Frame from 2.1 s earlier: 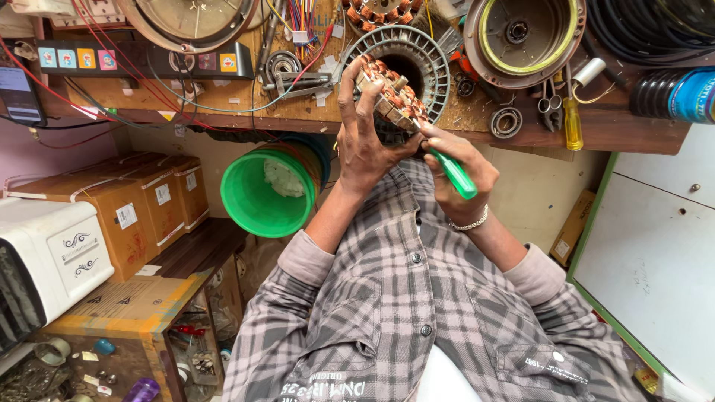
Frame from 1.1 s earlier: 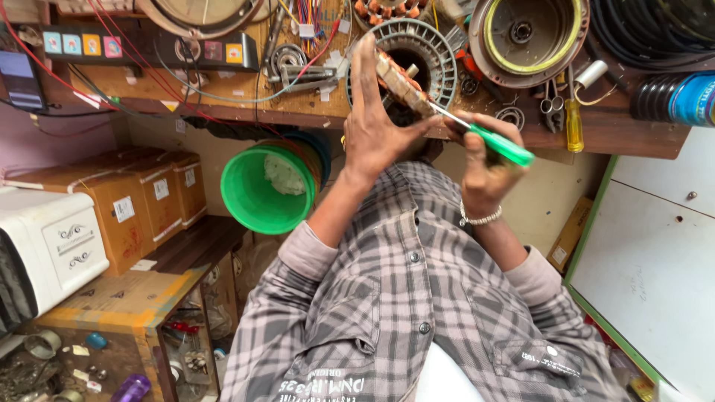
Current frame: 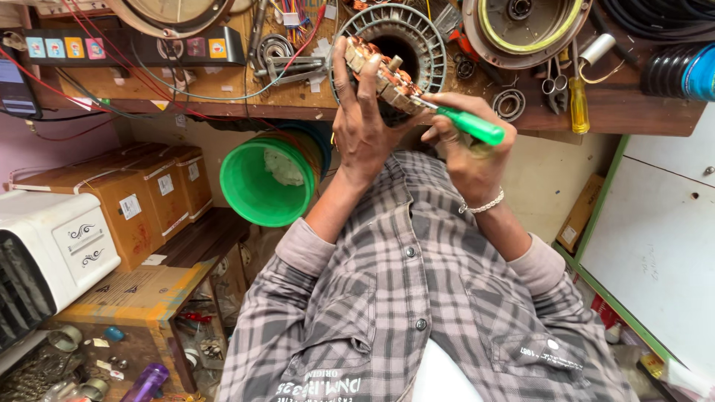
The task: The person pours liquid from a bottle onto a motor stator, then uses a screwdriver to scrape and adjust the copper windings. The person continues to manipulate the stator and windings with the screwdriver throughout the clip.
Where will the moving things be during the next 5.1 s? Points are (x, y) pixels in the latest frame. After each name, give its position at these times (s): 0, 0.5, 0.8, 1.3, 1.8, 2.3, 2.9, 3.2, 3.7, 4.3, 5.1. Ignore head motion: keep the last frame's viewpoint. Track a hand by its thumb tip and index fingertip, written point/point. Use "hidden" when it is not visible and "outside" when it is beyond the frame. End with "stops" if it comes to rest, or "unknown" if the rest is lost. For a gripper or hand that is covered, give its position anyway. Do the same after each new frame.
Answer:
green-handled screwdriver: (458, 118) (479, 129) (469, 133) (451, 134) (441, 146) (461, 122) (452, 137) (461, 132) (457, 120) (456, 130) (456, 115)
left hand: (434, 115)/(370, 60) (430, 117)/(343, 43) (434, 111)/(347, 42) (431, 114)/(351, 51) (430, 112)/(352, 52) (430, 112)/(363, 50) (424, 110)/(336, 34) (424, 108)/(343, 32) (428, 110)/(343, 34) (430, 112)/(361, 53) (431, 103)/(369, 52)
right hand: (434, 121)/(435, 100) (460, 122)/(463, 103) (446, 129)/(453, 108) (430, 130)/(437, 109) (420, 121)/(423, 99) (458, 123)/(454, 106) (434, 131)/(441, 110) (444, 131)/(450, 109) (432, 121)/(436, 97) (440, 131)/(447, 108) (434, 117)/(438, 98)

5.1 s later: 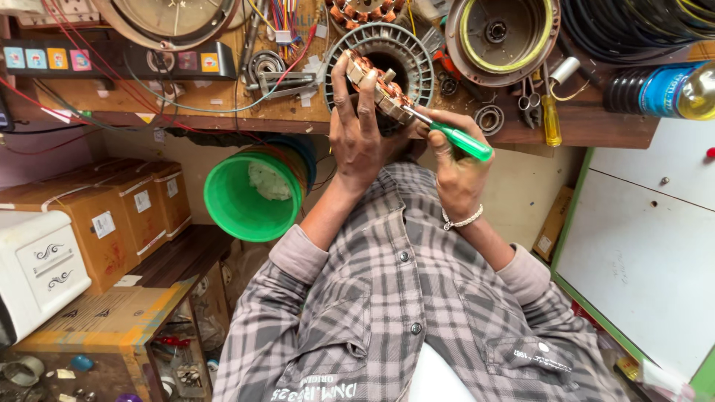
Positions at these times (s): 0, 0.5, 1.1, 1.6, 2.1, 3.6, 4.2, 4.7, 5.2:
green-handled screwdriver: (449, 132) (465, 131) (453, 128) (462, 139) (444, 147) (439, 157) (439, 139) (488, 135) (447, 155)
left hand: (424, 120)/(369, 74) (416, 121)/(329, 48) (425, 128)/(353, 69) (422, 133)/(365, 72) (416, 132)/(333, 71) (417, 134)/(341, 76) (418, 131)/(347, 82) (409, 131)/(325, 67) (412, 129)/(325, 70)
right hand: (429, 133)/(432, 116) (454, 130)/(456, 113) (427, 130)/(432, 111) (441, 133)/(444, 116) (426, 149)/(432, 129) (417, 150)/(421, 132) (418, 137)/(420, 119) (486, 127)/(480, 112) (426, 150)/(431, 133)

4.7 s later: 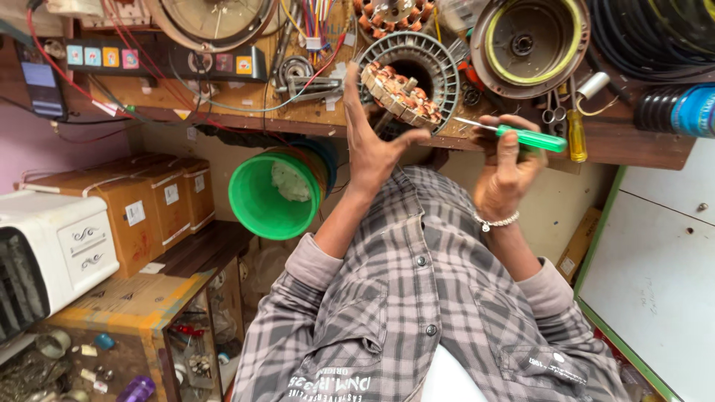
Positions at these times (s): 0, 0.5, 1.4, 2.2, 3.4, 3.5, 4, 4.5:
copper-wound motor stator: (400, 95) (401, 91) (397, 91) (402, 89) (413, 80) (412, 83) (404, 82) (399, 79)
green-handled screwdriver: (512, 134) (470, 150) (475, 134) (455, 127) (484, 98) (476, 93) (460, 90) (479, 79)
left hand: (431, 128)/(352, 63) (434, 127)/(352, 66) (435, 125)/(371, 70) (440, 125)/(362, 58) (415, 94)/(408, 58) (416, 95)/(410, 58) (419, 91)/(411, 58) (407, 95)/(394, 48)
right hand: (510, 125)/(504, 111) (449, 145)/(455, 128) (466, 129)/(466, 114) (435, 122)/(442, 101) (464, 102)/(471, 81) (455, 98)/(463, 77) (434, 93)/(432, 76) (459, 86)/(470, 62)

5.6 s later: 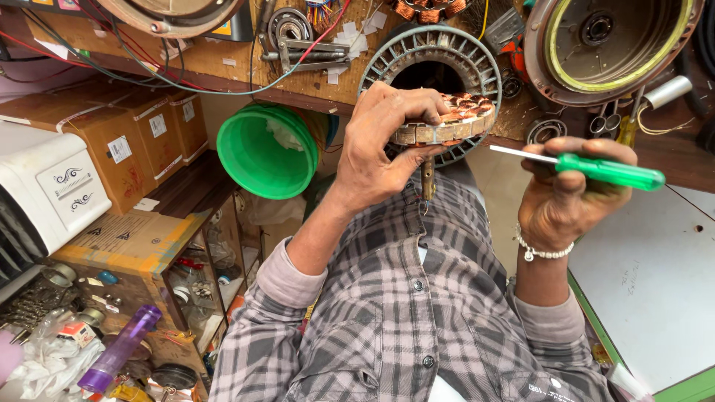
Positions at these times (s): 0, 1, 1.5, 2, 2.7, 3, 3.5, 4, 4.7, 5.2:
copper-wound motor stator: (442, 121) (425, 135) (422, 146) (440, 184) (460, 160) (458, 164) (446, 197) (446, 195) (451, 194) (459, 186)
green-handled screwdriver: (579, 165) (568, 170) (580, 202) (509, 119) (554, 140) (526, 121) (491, 98) (514, 104) (482, 153) (454, 194)
left hand: (443, 148)/(434, 119) (427, 171)/(427, 139) (433, 182)/(419, 156) (430, 211)/(429, 169) (435, 171)/(438, 162) (427, 173)/(446, 161) (412, 232)/(430, 202) (425, 218)/(432, 196) (434, 211)/(438, 195) (442, 203)/(446, 182)
right hand: (573, 173)/(590, 146) (563, 174)/(571, 157) (574, 210)/(583, 186) (501, 122)/(511, 107) unknown

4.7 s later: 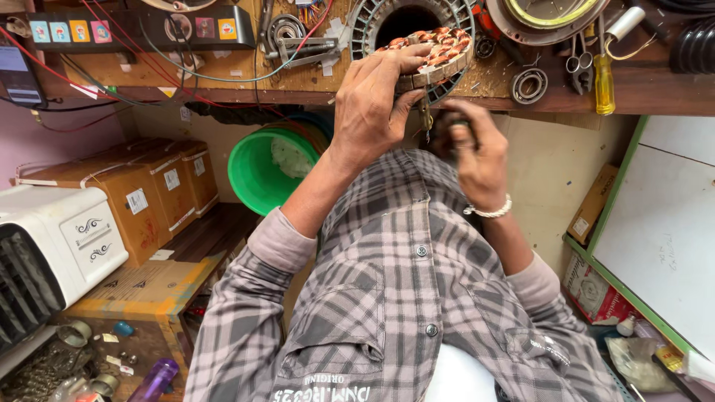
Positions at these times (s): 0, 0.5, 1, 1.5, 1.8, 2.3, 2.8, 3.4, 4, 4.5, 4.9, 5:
copper-wound motor stator: (430, 58) (437, 54) (439, 54) (442, 53) (442, 54) (440, 57) (431, 55) (430, 53) (430, 49) (431, 49) (396, 76) (400, 75)
green-handled screwdriver: (461, 66) (441, 95) (438, 96) (438, 93) (438, 95) (437, 95) (431, 92) (434, 85) hidden hidden hidden hidden
small white insulation paper piece: hidden hidden hidden hidden hidden hidden hidden hidden hidden hidden (381, 33) (396, 61)
left hand: (421, 90)/(417, 56) (427, 85)/(423, 49) (430, 86)/(424, 50) (428, 86)/(425, 52) (429, 88)/(425, 52) (424, 88)/(424, 50) (418, 87)/(417, 49) (417, 82)/(413, 46) (422, 68)/(416, 48) (414, 36)/(405, 35) (369, 21)/(368, 28) (379, 52)/(382, 57)
right hand: (455, 126)/(456, 103) (435, 115)/(442, 81) (433, 116)/(442, 81) (435, 114)/(442, 82) (436, 114)/(441, 81) (435, 111)/(436, 81) (430, 108)/(435, 80) (431, 91)/(435, 77) (453, 108)/(455, 93) (464, 46)/(474, 16) (409, 95)/(419, 62) (405, 96)/(411, 70)

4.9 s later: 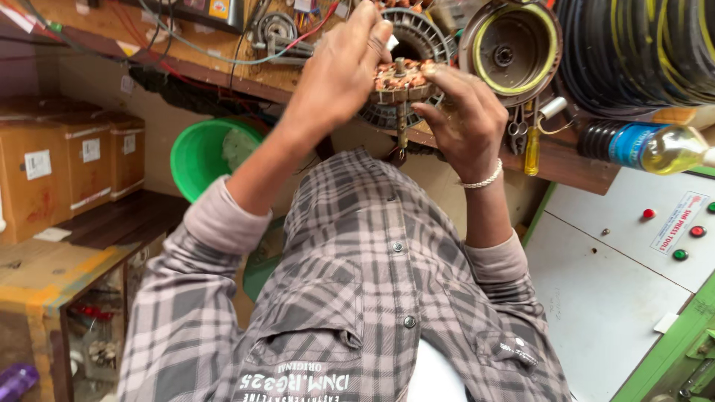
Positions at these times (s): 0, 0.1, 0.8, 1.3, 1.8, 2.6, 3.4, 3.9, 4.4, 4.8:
copper-wound motor stator: (402, 82) (408, 80) (403, 66) (398, 42) (403, 40) (406, 39) (408, 38) (412, 39) (418, 42) hidden
small white insulation paper piece: (392, 42) (401, 70) (452, 98) (421, 79) (433, 65) (423, 41) (416, 40) (408, 43) hidden hidden
left hand: (386, 28)/(380, 36) (390, 57)/(388, 64) (400, 85)/(403, 27) (406, 60)/(408, 17) (407, 52)/(409, 16) (411, 50)/(411, 16) (410, 49)/(406, 27) (406, 56)/(403, 27) (404, 59)/(404, 41) (411, 59)/(401, 46)
right hand: (408, 102)/(427, 74) (406, 101)/(421, 77) (456, 88)/(468, 87) (425, 76)/(435, 74) (436, 57)/(444, 56) (432, 35)/(433, 31) (424, 38)/(429, 32) (428, 51)/(412, 37) (417, 56)/(394, 46) (408, 61)/(394, 54)

